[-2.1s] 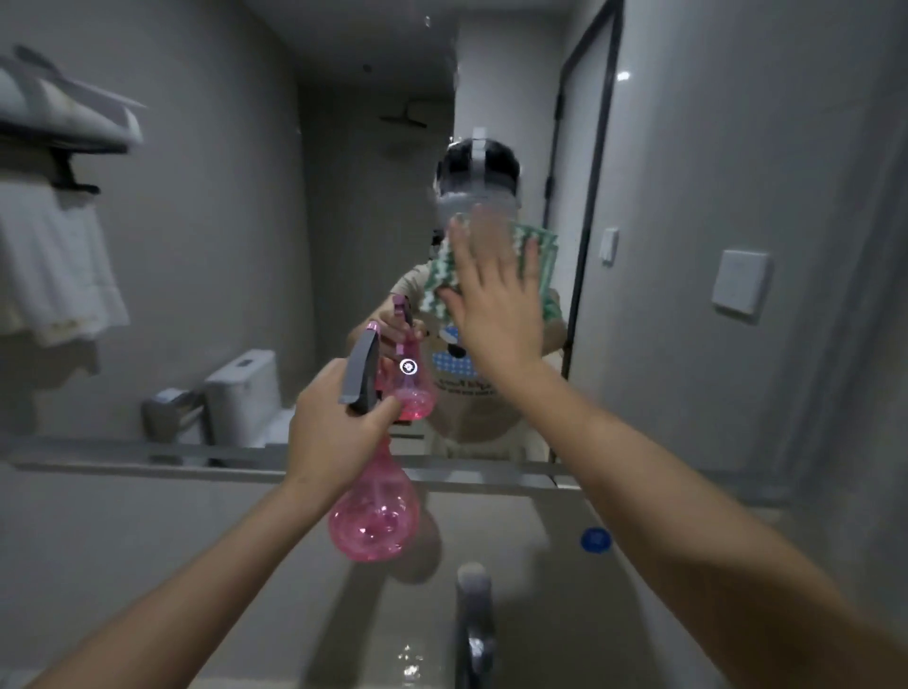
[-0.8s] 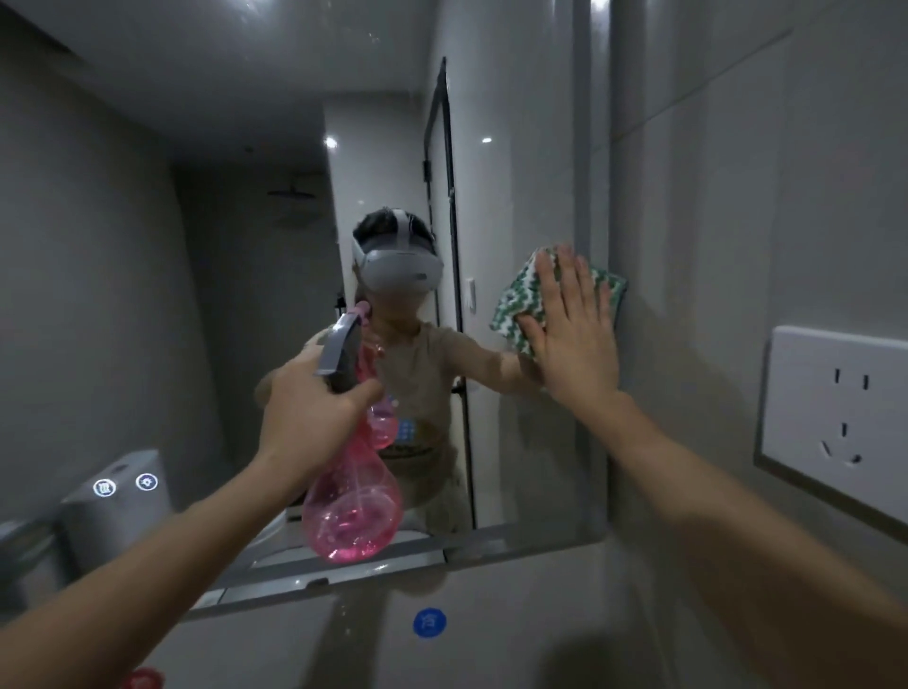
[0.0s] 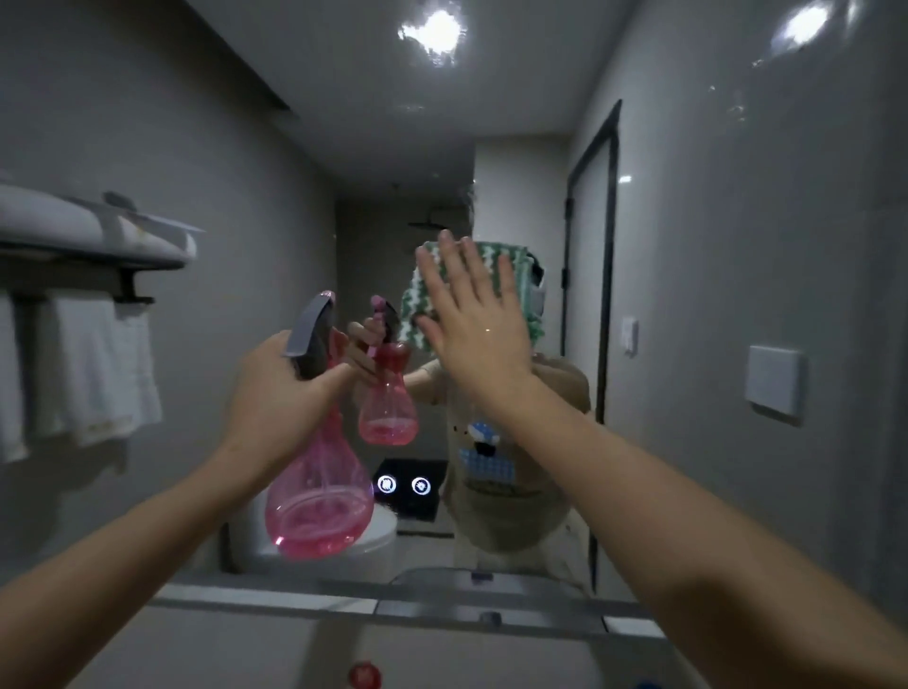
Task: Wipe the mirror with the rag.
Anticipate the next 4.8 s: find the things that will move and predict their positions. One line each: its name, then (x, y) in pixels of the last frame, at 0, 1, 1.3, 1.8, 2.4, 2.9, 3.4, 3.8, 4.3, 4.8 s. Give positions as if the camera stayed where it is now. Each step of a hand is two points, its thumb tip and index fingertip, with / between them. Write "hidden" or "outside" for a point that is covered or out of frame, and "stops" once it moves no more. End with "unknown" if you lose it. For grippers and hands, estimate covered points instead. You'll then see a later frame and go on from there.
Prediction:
pink spray bottle: (319, 457) (444, 384) (360, 368) (236, 296) (286, 145) (334, 160) (396, 360) (435, 329) (434, 178) (461, 139)
green and white zigzag rag: (468, 296) (627, 198) (513, 269) (396, 173) outside outside (516, 215) (542, 194) outside outside
left hand: (364, 370)/(350, 358) (467, 290)/(465, 296) (401, 265)/(397, 256) (266, 200)/(273, 208) (291, 30)/(296, 47) (359, 44)/(362, 55) (424, 264)/(418, 273) (471, 240)/(456, 255) (458, 75)/(458, 83) (497, 33)/(492, 34)
right hand: (418, 314)/(427, 243) (573, 206)/(591, 137) (467, 283)/(478, 224) (349, 190)/(355, 140) outside outside (470, 233)/(472, 173) (500, 217)/(484, 152) outside outside

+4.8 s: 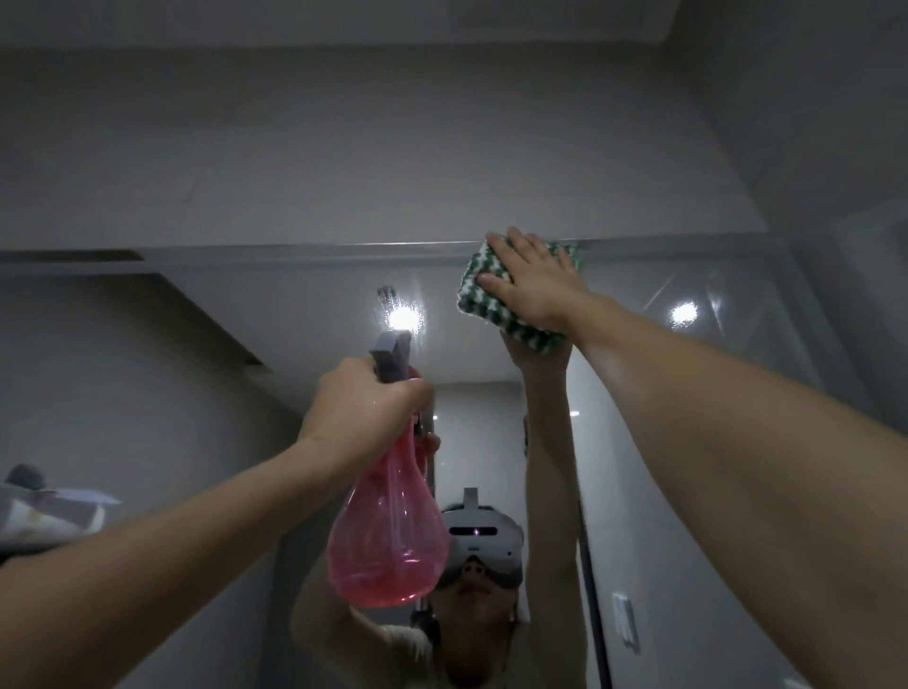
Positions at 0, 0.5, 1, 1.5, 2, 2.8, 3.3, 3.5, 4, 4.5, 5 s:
pink spray bottle: (387, 500) (451, 669) outside outside outside (592, 504) outside outside outside outside (800, 543)
green and white zigzag rag: (514, 291) (575, 443) (660, 673) outside (658, 450) (632, 279) (734, 473) (814, 623) outside outside (772, 339)
left hand: (425, 397)/(419, 401) (496, 517)/(483, 515) outside outside (626, 577)/(618, 587) (602, 388)/(593, 380) outside/(743, 656) outside outside outside (778, 434)/(796, 430)
right hand: (482, 272)/(492, 227) (534, 430)/(546, 365) outside/(593, 578) outside (614, 458)/(604, 387) (606, 263)/(615, 225) (697, 475)/(695, 406) (760, 639)/(754, 542) outside (865, 587)/(879, 522) (743, 320)/(753, 277)

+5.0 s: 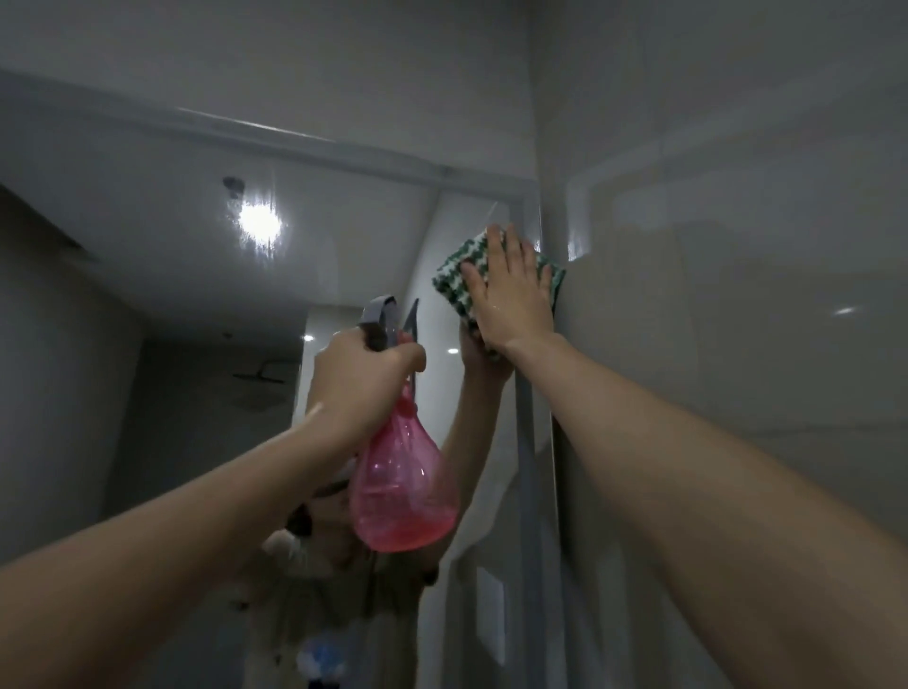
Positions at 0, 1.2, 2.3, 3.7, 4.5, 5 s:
pink spray bottle: (400, 455) outside hidden hidden hidden hidden
green and white zigzag rag: (497, 284) (406, 502) outside outside outside outside
left hand: (420, 361)/(428, 358) (186, 645)/(184, 651) unknown
right hand: (470, 261)/(496, 223) (352, 511)/(375, 437) outside outside outside outside

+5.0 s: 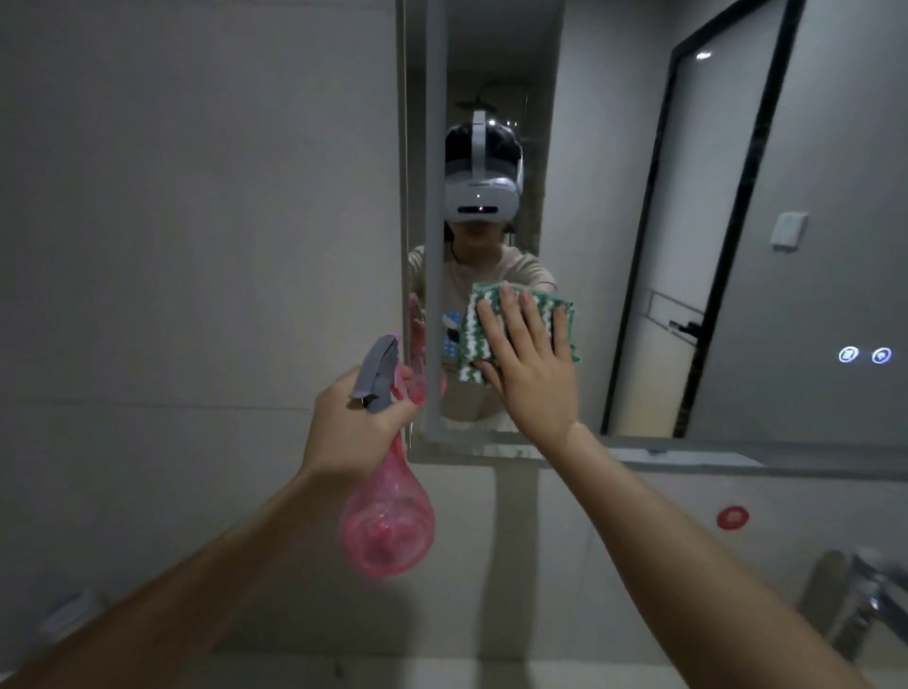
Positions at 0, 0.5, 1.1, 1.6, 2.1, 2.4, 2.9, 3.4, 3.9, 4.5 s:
pink spray bottle: (386, 486) (393, 527) (436, 580) (502, 533) (514, 486) (505, 439) (518, 474) (501, 650) outside outside
green and white zigzag rag: (516, 334) (506, 390) (590, 413) (649, 453) (690, 452) (683, 459) (694, 471) (681, 548) (709, 589) outside
left hand: (407, 414)/(388, 405) (423, 444)/(422, 432) (495, 464)/(481, 428) (603, 358)/(596, 388) (603, 318)/(571, 312) (623, 247)/(596, 221) (603, 285)/(577, 285) (561, 516)/(535, 505) (594, 592)/(585, 581) (784, 678)/(773, 650)
right hand: (482, 352)/(489, 300) (497, 403)/(480, 362) (615, 442)/(593, 370) (671, 492)/(669, 398) (724, 494)/(726, 395) (712, 500)/(722, 397) (711, 516)/(727, 413) (691, 576)/(701, 493) (720, 625)/(731, 543) outside

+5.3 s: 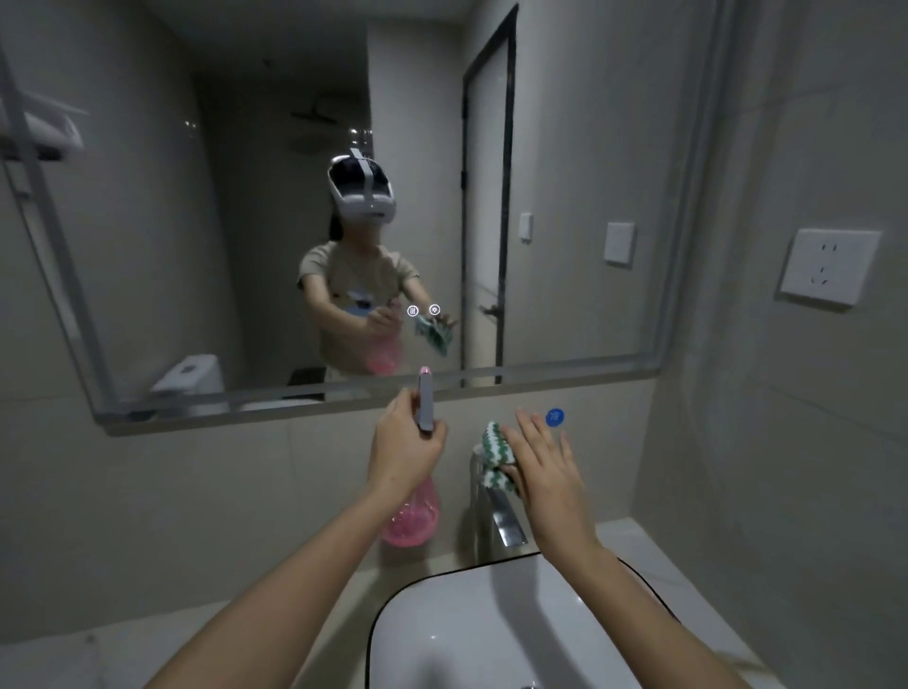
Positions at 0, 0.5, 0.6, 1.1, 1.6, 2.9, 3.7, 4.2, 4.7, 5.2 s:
pink spray bottle: (411, 490) (391, 353) (389, 335) (378, 295) (384, 242) (548, 274) (657, 203) (663, 183) (667, 208) (632, 361)
green and white zigzag rag: (499, 456) (472, 363) (467, 351) (467, 294) (483, 277) (628, 316) (705, 261) (712, 259) (717, 284) (690, 344)
left hand: (439, 420)/(427, 415) (418, 279)/(410, 273) (416, 256)/(407, 252) (404, 215)/(391, 219) (410, 159)/(397, 150) (576, 193)/(568, 197) (697, 124)/(679, 124) (708, 101)/(697, 96) (709, 134)/(699, 129) (651, 299)/(645, 298)
right hand: (508, 462)/(506, 422) (478, 365)/(476, 327) (472, 355)/(473, 315) (474, 300)/(473, 256) (491, 278)/(490, 235) (626, 315)/(636, 276) (697, 272)/(717, 222) (706, 269)/(729, 220) (710, 294)/(733, 244) (694, 340)/(695, 309)

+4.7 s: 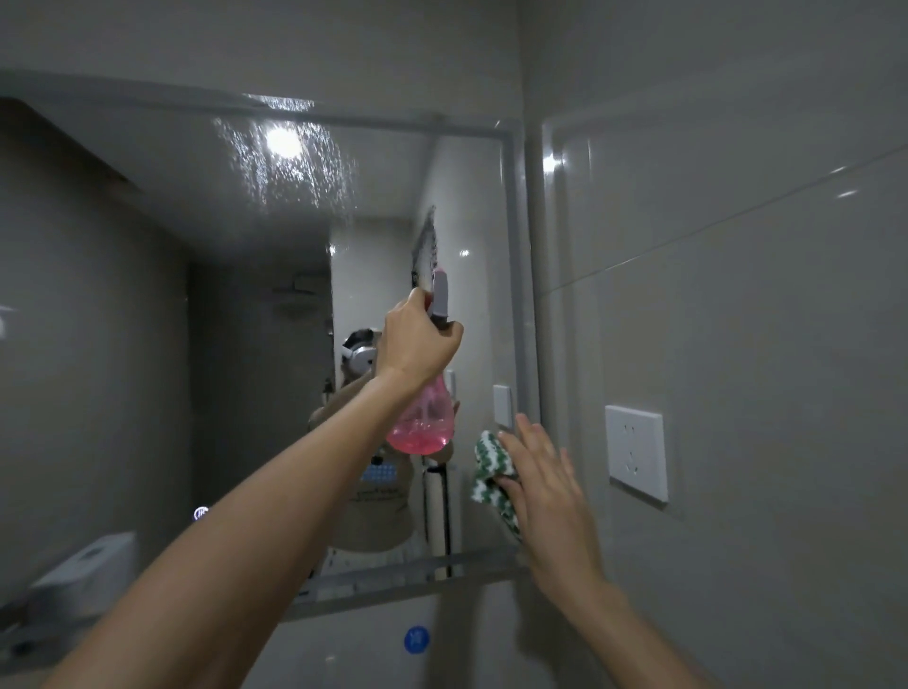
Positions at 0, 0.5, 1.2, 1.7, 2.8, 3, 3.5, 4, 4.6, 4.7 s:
pink spray bottle: (423, 395) (411, 583) outside outside outside outside outside outside outside outside
green and white zigzag rag: (495, 479) (484, 556) (498, 626) (466, 634) outside outside outside outside outside outside
left hand: (450, 321)/(440, 316) (436, 495)/(429, 494) (439, 611)/(427, 620) (406, 628)/(397, 622) outside outside outside outside outside outside
right hand: (496, 489)/(500, 432) (488, 551)/(489, 507) (501, 621)/(500, 576) (469, 631)/(468, 584) outside outside outside outside outside outside

